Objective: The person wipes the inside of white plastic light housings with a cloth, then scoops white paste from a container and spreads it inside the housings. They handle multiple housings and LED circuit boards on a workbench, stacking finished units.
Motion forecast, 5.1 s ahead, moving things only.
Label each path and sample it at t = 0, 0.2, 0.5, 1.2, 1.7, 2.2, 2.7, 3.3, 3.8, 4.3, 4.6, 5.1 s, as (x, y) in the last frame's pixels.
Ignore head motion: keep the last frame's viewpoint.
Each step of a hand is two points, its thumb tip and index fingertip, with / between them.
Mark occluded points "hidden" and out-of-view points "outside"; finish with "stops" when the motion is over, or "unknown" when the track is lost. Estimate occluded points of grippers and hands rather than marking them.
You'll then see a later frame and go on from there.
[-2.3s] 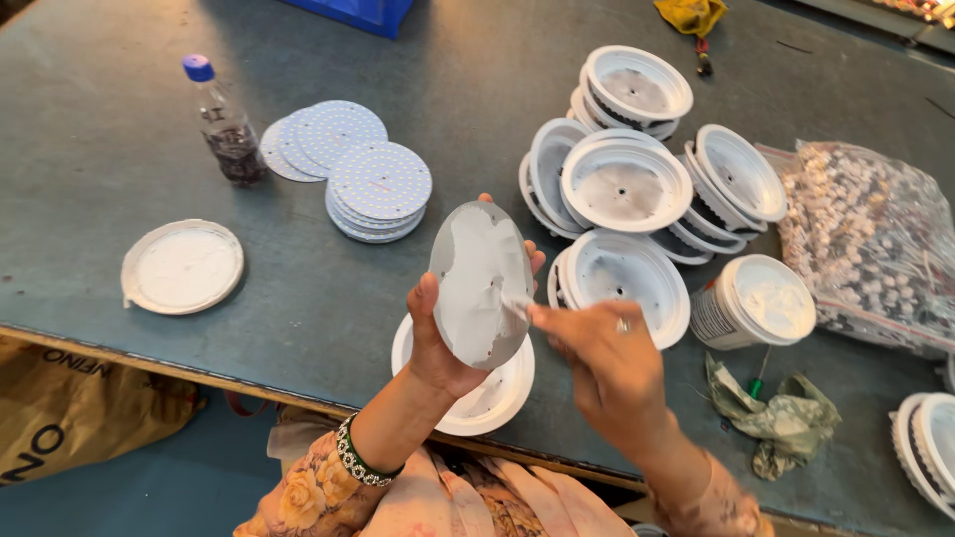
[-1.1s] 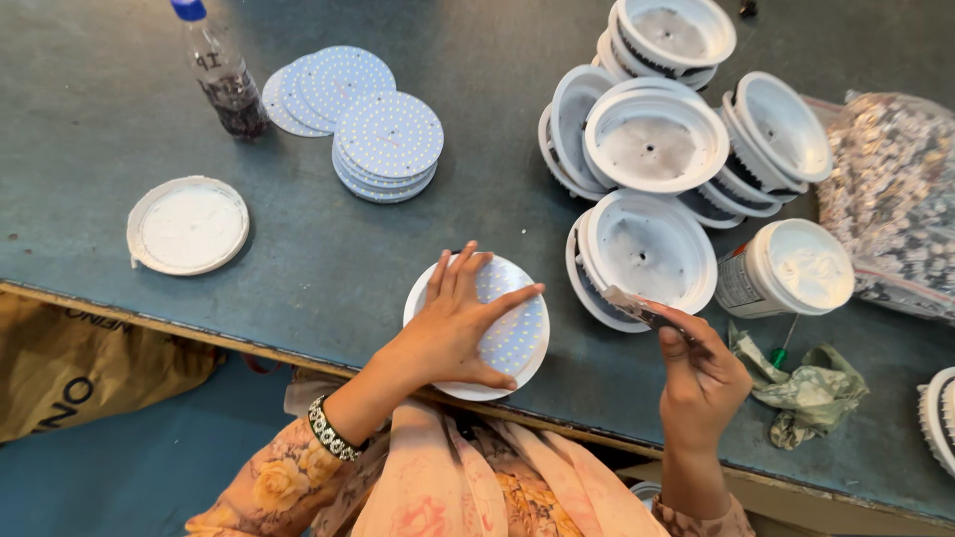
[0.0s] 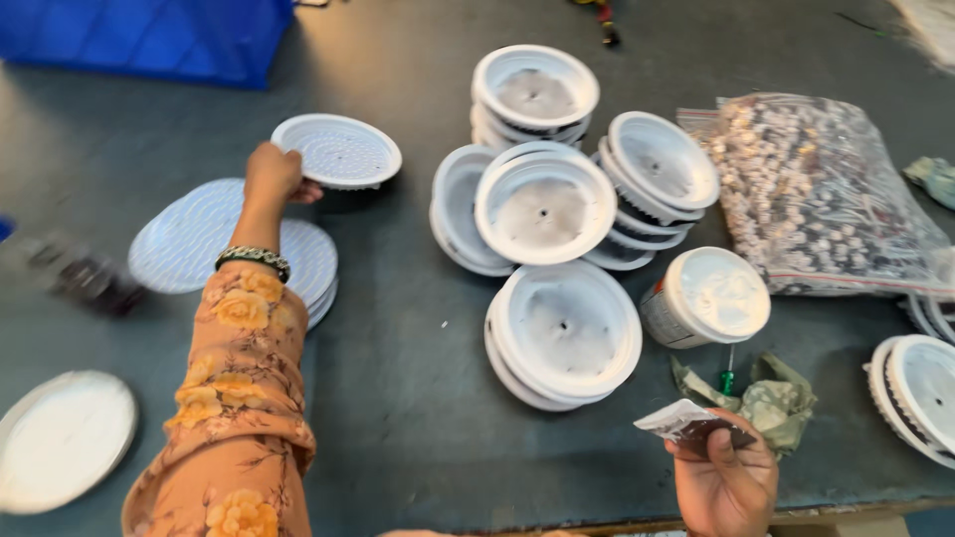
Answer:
round LED circuit board: (337, 154) (357, 102) (387, 48) stops
white plastic light housing: (337, 152) (358, 98) (387, 52) stops
small metal paste scraper: (686, 425) (690, 406) (683, 398) (742, 304) (771, 279) (810, 295) (792, 307) (532, 376) (407, 429) (428, 431) (434, 421) (445, 398)
white plastic light housing: (546, 207) (546, 207) (568, 209) (420, 341) (434, 438) (464, 443) (464, 443) (460, 438) (450, 441) stops
left hand: (299, 149)/(302, 156) (346, 120)/(342, 119) (520, 241)/(528, 204) (383, 416)/(408, 390) (403, 527)/(428, 493) (443, 514)/(446, 471) (353, 433)/(352, 414) (396, 420)/(391, 392) stops
right hand: (724, 434)/(708, 414) (727, 423)/(709, 406) (722, 409)/(709, 386) (756, 309)/(731, 299) (804, 291)/(802, 274) (838, 310)/(831, 293) (822, 308)/(814, 303) (593, 380)/(572, 367) (448, 442)/(410, 441) (469, 440)/(435, 444) (477, 425)/(446, 426) (477, 425)/(455, 405)

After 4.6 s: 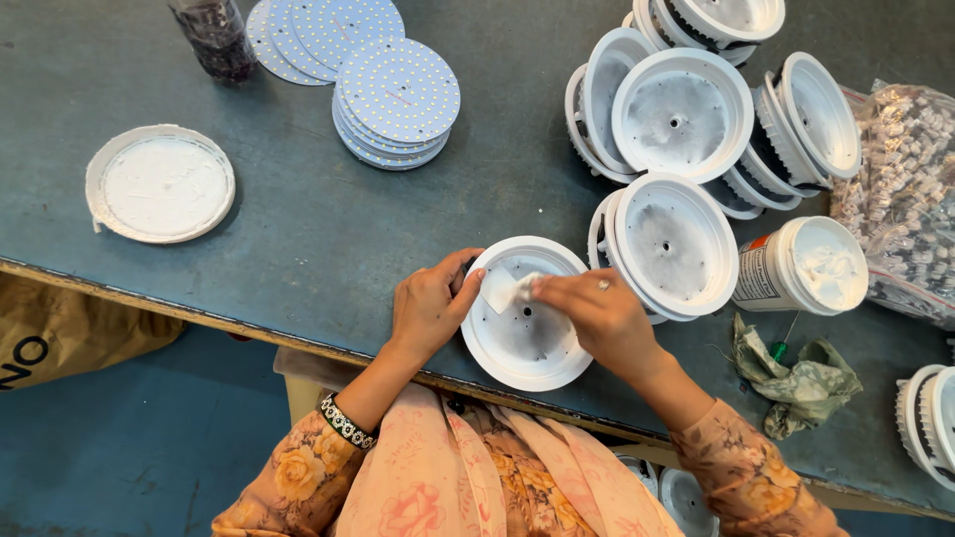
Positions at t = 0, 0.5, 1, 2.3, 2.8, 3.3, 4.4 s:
small metal paste scraper: (524, 286) (529, 275) (552, 293) (490, 288) (519, 350) (556, 289) (540, 286)
white plastic light housing: (530, 313) (528, 311) (527, 312) (524, 312) (529, 312) (509, 306) (500, 293)
left hand: (481, 273)/(480, 254) (481, 273)/(480, 252) (481, 276)/(476, 253) (478, 273)/(476, 251) (477, 274)/(474, 252) (436, 274)/(413, 235) (458, 259)/(458, 240)
right hand: (562, 304)/(538, 293) (552, 309)/(537, 284) (574, 315)/(554, 296) (529, 309)/(502, 289) (551, 374)/(526, 351) (568, 302)/(564, 283) (559, 304)/(558, 288)

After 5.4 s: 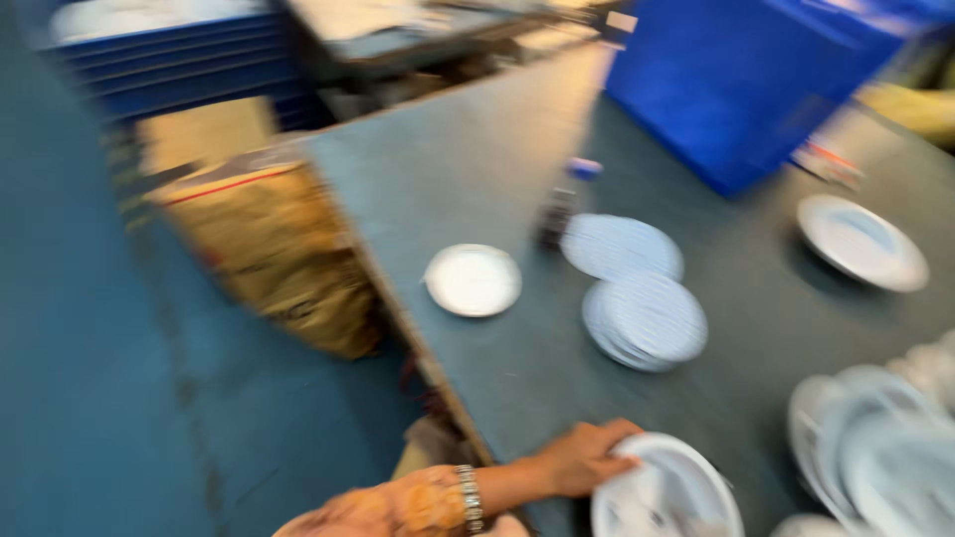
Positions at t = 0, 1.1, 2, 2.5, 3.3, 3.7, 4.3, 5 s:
small metal paste scraper: hidden (699, 458) (696, 448) (697, 533) (698, 521) (688, 520) (676, 463) (639, 511)
left hand: (639, 462)/(643, 441) (651, 436)/(657, 416) stops
right hand: (621, 453)/(624, 439) (717, 502)/(714, 466) (719, 482)/(707, 451) outside/(702, 536) outside/(705, 522) outside/(698, 527) (698, 497)/(683, 469) outside/(645, 511)

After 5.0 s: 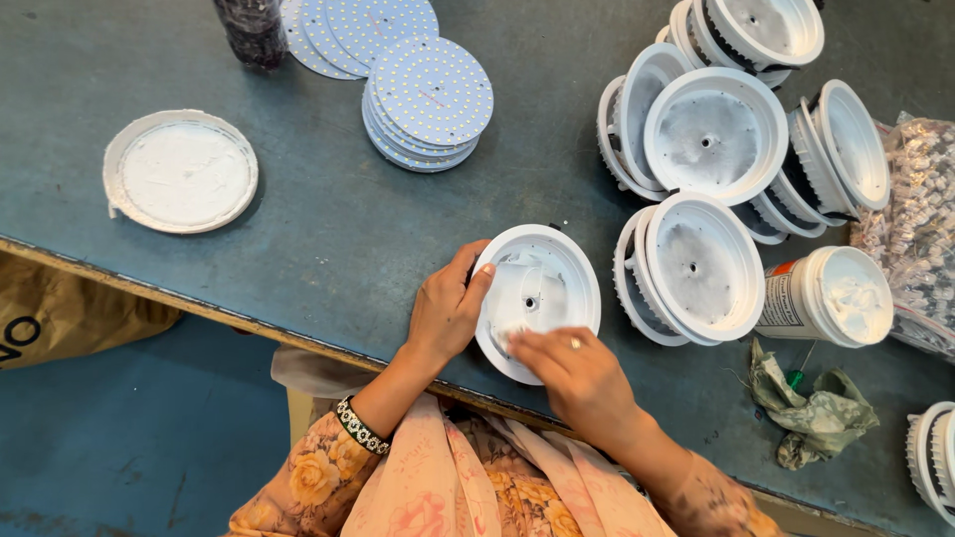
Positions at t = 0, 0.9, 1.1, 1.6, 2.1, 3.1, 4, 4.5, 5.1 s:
small metal paste scraper: (509, 342) (630, 332) (883, 332) (866, 326) (888, 320) (846, 314) (867, 337) (606, 307) (546, 328)
white plastic light housing: (534, 303) (565, 318) stops
round LED circuit board: (430, 91) (430, 91) (410, 111) (418, 109) (497, 93) (479, 217) (567, 293) (575, 287) (543, 258)
left hand: (488, 265)/(490, 245) (496, 141)/(460, 29) (454, 142)/(417, 50) (451, 150)/(427, 61) (496, 86)/(486, 21) (439, 194)/(470, 128) (489, 233)/(562, 220) (494, 247)/(549, 202) (467, 226)/(532, 193)
right hand: (541, 357)/(514, 339) (681, 350)/(671, 329) (904, 355)/(903, 336) (876, 336)/(868, 318) (911, 334)/(903, 310) (874, 330)/(866, 308) (896, 350)/(888, 345) (624, 353)/(629, 322) (916, 433)/(808, 343)

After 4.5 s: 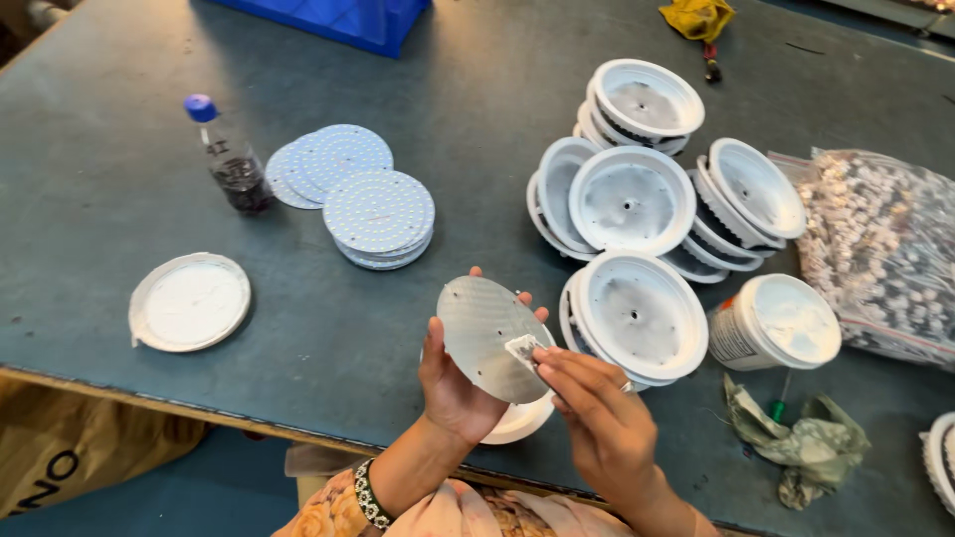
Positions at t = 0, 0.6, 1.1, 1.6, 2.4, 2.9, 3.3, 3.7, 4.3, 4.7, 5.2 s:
small metal paste scraper: (527, 352) (490, 380) (422, 369) (434, 396) (461, 396) (461, 390) (504, 359) (508, 394) (497, 363) (507, 363) (503, 391)
round LED circuit board: (495, 339) (471, 319) (415, 317) (398, 343) (414, 375) (388, 359) (441, 360) (470, 354) (468, 363) (483, 360) (468, 344)
crumpled green cloth: (800, 440) (800, 440) (751, 396) (759, 416) (721, 403) stops
left hand: (428, 317)/(478, 270) (396, 304)/(463, 265) (370, 303)/(444, 257) (312, 348)/(384, 279) (352, 382)/(381, 297) (344, 366)/(343, 304) (390, 367)/(412, 282) (426, 362)/(443, 277) (428, 376)/(444, 274) (444, 375)/(456, 276) (440, 351)/(431, 274)
right hand: (553, 390)/(544, 361) (833, 422)/(729, 354) (778, 435)/(793, 413) (789, 445)/(805, 441) (489, 438)/(481, 424) (514, 411)/(481, 404) (541, 368)/(520, 350) (564, 404)/(537, 387) (551, 378)/(527, 361) (558, 381)/(538, 366) (554, 409)/(534, 398)

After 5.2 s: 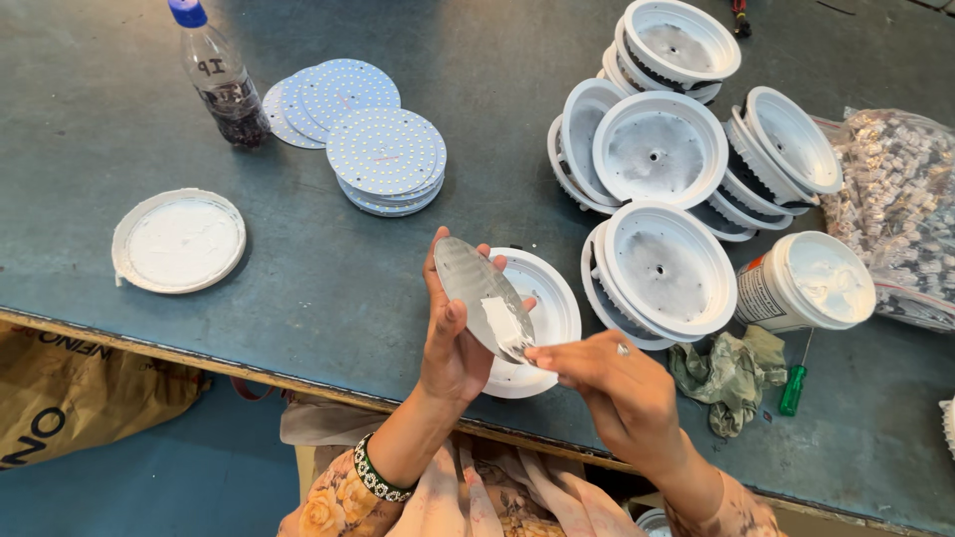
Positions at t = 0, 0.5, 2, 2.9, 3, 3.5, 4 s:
small metal paste scraper: (516, 351) (518, 322) (493, 279) (501, 314) (506, 295) (487, 346) (485, 328)
round LED circuit board: (483, 300) (485, 307) (501, 333) (469, 325) (462, 322) (449, 318) (456, 315)
left hand: (454, 305)/(442, 231) (443, 311)/(452, 229) (467, 352)/(478, 248) (409, 302)/(472, 245) (400, 295)/(468, 242) (378, 276)/(447, 238) (402, 278)/(461, 236)
right hand: (568, 372)/(550, 358) (572, 335)/(547, 319) (539, 307)/(519, 288) (547, 325)/(529, 309) (550, 317)/(530, 300) (521, 378)/(499, 361) (529, 348)/(505, 332)

